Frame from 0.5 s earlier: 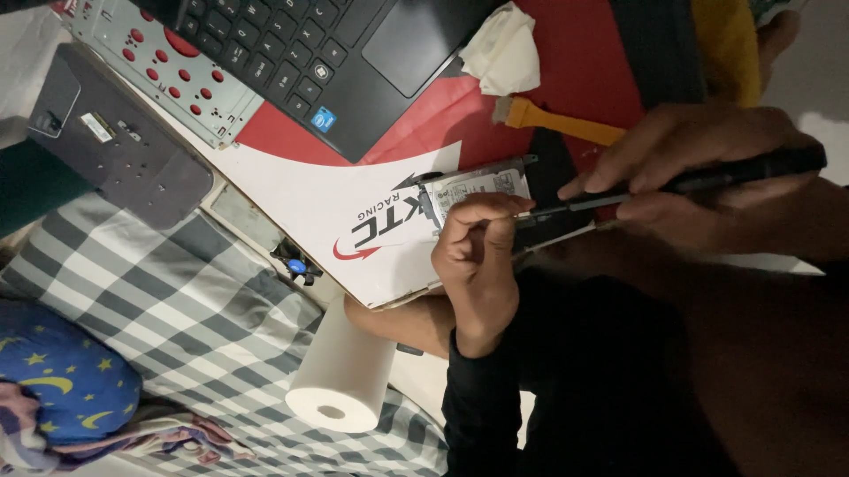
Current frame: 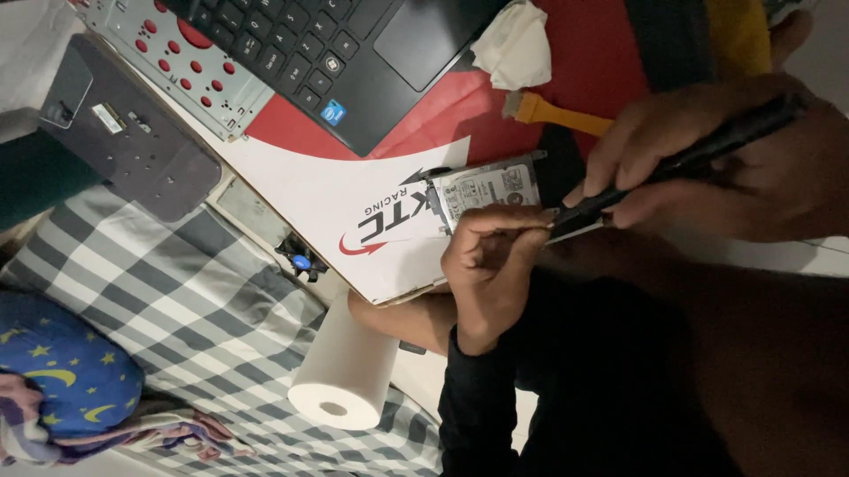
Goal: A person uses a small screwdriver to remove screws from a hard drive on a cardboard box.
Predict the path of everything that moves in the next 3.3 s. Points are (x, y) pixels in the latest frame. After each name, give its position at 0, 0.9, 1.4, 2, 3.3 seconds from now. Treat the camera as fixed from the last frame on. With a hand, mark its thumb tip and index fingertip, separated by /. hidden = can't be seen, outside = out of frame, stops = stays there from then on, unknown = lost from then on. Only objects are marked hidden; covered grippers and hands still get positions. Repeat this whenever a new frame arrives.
small black screwdriver: (679, 159) (549, 174) (548, 179) (543, 175) (533, 175)
left hand: (541, 229)/(529, 224) (513, 171)/(499, 150) (511, 168)/(508, 158) (508, 167)/(510, 162) (501, 167)/(505, 159)
right hand: (618, 230)/(622, 185) (545, 205)/(512, 180) (550, 193)/(528, 185) (549, 190)/(519, 183) (529, 189)/(509, 163)

